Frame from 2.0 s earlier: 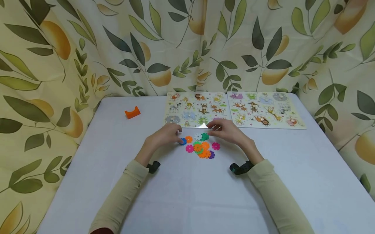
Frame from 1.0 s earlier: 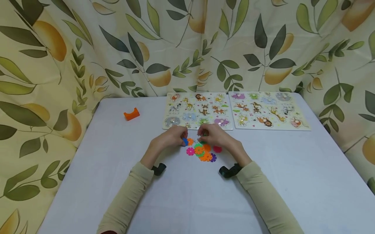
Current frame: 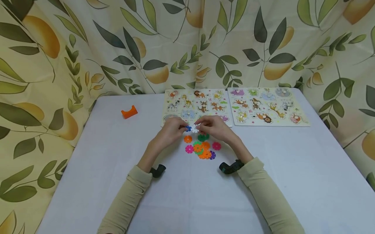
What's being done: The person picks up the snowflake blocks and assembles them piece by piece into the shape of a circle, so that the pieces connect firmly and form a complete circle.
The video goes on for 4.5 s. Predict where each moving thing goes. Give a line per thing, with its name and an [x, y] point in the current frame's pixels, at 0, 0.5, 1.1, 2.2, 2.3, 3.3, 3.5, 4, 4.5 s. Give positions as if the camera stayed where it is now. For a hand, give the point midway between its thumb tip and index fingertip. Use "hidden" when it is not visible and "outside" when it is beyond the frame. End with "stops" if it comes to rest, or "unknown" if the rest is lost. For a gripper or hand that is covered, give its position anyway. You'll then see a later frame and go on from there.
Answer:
blue snowflake block: [189, 129] [189, 130] [190, 131] [188, 134] [187, 134] [186, 134] [186, 134] [186, 136] [187, 138]
dark green snowflake block: [201, 138] [201, 138] [201, 138] [201, 138] [201, 137] [196, 125] [196, 127] stops
right hand: [203, 127] [202, 127] [204, 125] [209, 132] [209, 135] [204, 125] stops

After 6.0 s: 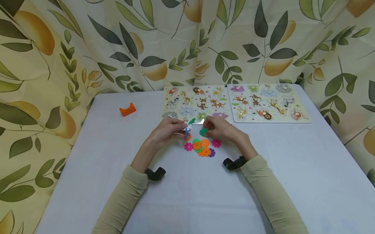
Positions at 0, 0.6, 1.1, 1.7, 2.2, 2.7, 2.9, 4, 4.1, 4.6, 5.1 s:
blue snowflake block: [186, 133] [186, 133] [187, 136] [189, 139] [181, 144] [182, 142] stops
white snowflake block: [188, 128] [189, 128] [188, 131] [191, 132] [181, 136] [180, 134] [181, 135] [180, 133] [180, 134] [181, 136] [182, 137]
dark green snowflake block: [192, 122] [192, 122] [193, 125] [194, 126] [185, 130] [182, 128] [182, 128] [182, 127] [182, 127] [183, 130] [185, 130]
dark green snowflake block: [203, 131] [200, 119] [199, 121] [199, 122] [190, 125] [186, 123] [186, 122] [185, 122] [185, 123] [187, 125] [188, 125]
orange snowflake block: [188, 136] [188, 136] [188, 136] [188, 136] [188, 136] [188, 136] [188, 137] [193, 121] stops
right hand: [211, 131] [210, 117] [207, 119] [206, 118] [200, 122] [195, 135] [196, 137] [203, 121] stops

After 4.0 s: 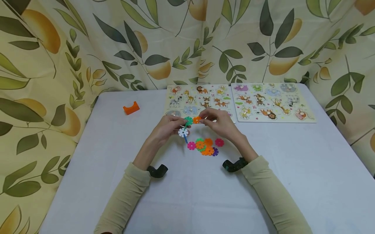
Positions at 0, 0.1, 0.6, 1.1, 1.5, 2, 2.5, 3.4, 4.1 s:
orange snowflake block: [197, 120] [197, 120] [196, 122] [197, 121] [196, 120] [193, 121] [189, 116] [189, 116] [194, 122]
pink snowflake block: [192, 146] [192, 146] [192, 146] [192, 146] [192, 146] [192, 146] [192, 146] [198, 132] [202, 121]
right hand: [206, 120] [207, 120] [204, 121] [205, 119] [204, 117] [202, 118] [199, 144] [204, 131] [207, 117]

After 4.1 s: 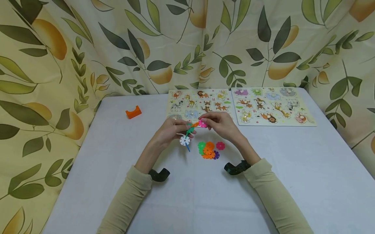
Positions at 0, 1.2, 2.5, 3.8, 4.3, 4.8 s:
blue snowflake block: [187, 148] [190, 159] [193, 156] [200, 156] [208, 157] [204, 153]
white snowflake block: [185, 140] [186, 153] [187, 152] [193, 153] [200, 156] [197, 153]
dark green snowflake block: [187, 135] [186, 146] [186, 145] [191, 147] [195, 151] [192, 147]
dark green snowflake block: [190, 130] [186, 140] [184, 139] [188, 141] [191, 145] [187, 142]
orange snowflake block: [195, 125] [191, 135] [187, 132] [190, 134] [191, 138] [187, 135]
pink snowflake block: [202, 124] [197, 131] [191, 127] [193, 129] [192, 131] [189, 130]
orange snowflake block: [210, 146] [210, 146] [208, 134] [197, 126] [196, 127] [193, 124]
right hand: [208, 120] [203, 123] [216, 134] [206, 126] [204, 126] [214, 144]

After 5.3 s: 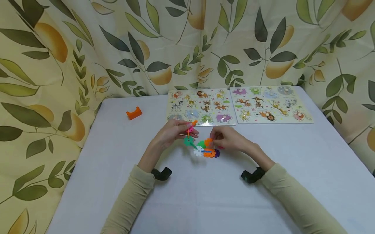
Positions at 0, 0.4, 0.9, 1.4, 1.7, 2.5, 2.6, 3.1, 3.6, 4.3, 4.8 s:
blue snowflake block: [206, 151] [207, 154] [206, 156] [205, 155] [205, 156] [206, 161] stops
white snowflake block: [199, 151] [199, 154] [199, 155] [198, 154] [198, 155] [200, 164] stops
dark green snowflake block: [194, 146] [194, 148] [194, 150] [194, 149] [194, 150] [194, 160] stops
dark green snowflake block: [189, 141] [190, 142] [190, 144] [190, 144] [189, 145] [189, 156] [189, 157] stops
orange snowflake block: [189, 134] [190, 135] [191, 137] [190, 137] [189, 138] [188, 149] [188, 150] stops
pink snowflake block: [191, 129] [192, 130] [192, 131] [192, 131] [191, 133] [186, 142] [186, 143] [184, 144] stops
orange snowflake block: [194, 123] [196, 125] [197, 126] [196, 126] [195, 128] [190, 138] [190, 139] [186, 139] stops
orange snowflake block: [209, 143] [207, 124] [205, 124] [203, 124] [201, 124] [194, 134] [194, 135] [191, 134] stops
light green snowflake block: [201, 144] [201, 144] [201, 144] [201, 144] [201, 144] [201, 144] [201, 144] [201, 144] [200, 142] [197, 131] [194, 133]
left hand: [200, 126] [202, 127] [203, 128] [202, 128] [202, 128] [198, 134] [198, 135] [196, 134] stops
right hand: [218, 141] [215, 124] [212, 122] [209, 122] [208, 123] [200, 129] [200, 130] [206, 138] [207, 142] [204, 131] [203, 132]

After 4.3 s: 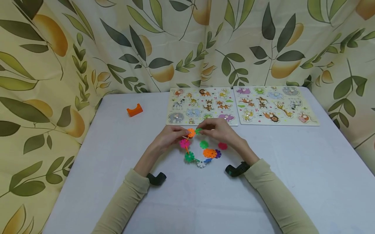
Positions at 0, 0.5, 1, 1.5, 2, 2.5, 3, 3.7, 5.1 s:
dark green snowflake block: [195, 161] [197, 162] [199, 161] [197, 161] [197, 161] [197, 161] [197, 161] [198, 162] [200, 167]
dark green snowflake block: [189, 157] [190, 159] [193, 159] [190, 158] [190, 158] [190, 158] [190, 158] [191, 159] [192, 167]
orange snowflake block: [187, 150] [188, 152] [189, 154] [187, 153] [186, 153] [186, 153] [186, 153] [187, 154] [186, 164]
pink snowflake block: [185, 143] [185, 146] [186, 148] [184, 147] [183, 147] [183, 147] [183, 147] [184, 148] [181, 158]
orange snowflake block: [187, 138] [187, 139] [188, 142] [186, 141] [185, 141] [185, 141] [185, 141] [186, 143] [181, 151]
orange snowflake block: [191, 133] [190, 135] [190, 137] [188, 137] [188, 136] [188, 136] [188, 137] [188, 139] [182, 145]
light green snowflake block: [198, 131] [196, 133] [194, 133] [193, 132] [193, 131] [194, 131] [193, 132] [194, 134] [188, 141]
light green snowflake block: [204, 144] [204, 144] [204, 144] [204, 144] [203, 141] [201, 132] [200, 131] [199, 132] [192, 137]
right hand: [205, 131] [205, 132] [203, 131] [209, 136] [210, 142] [208, 129] [207, 128] [205, 129] [212, 145]

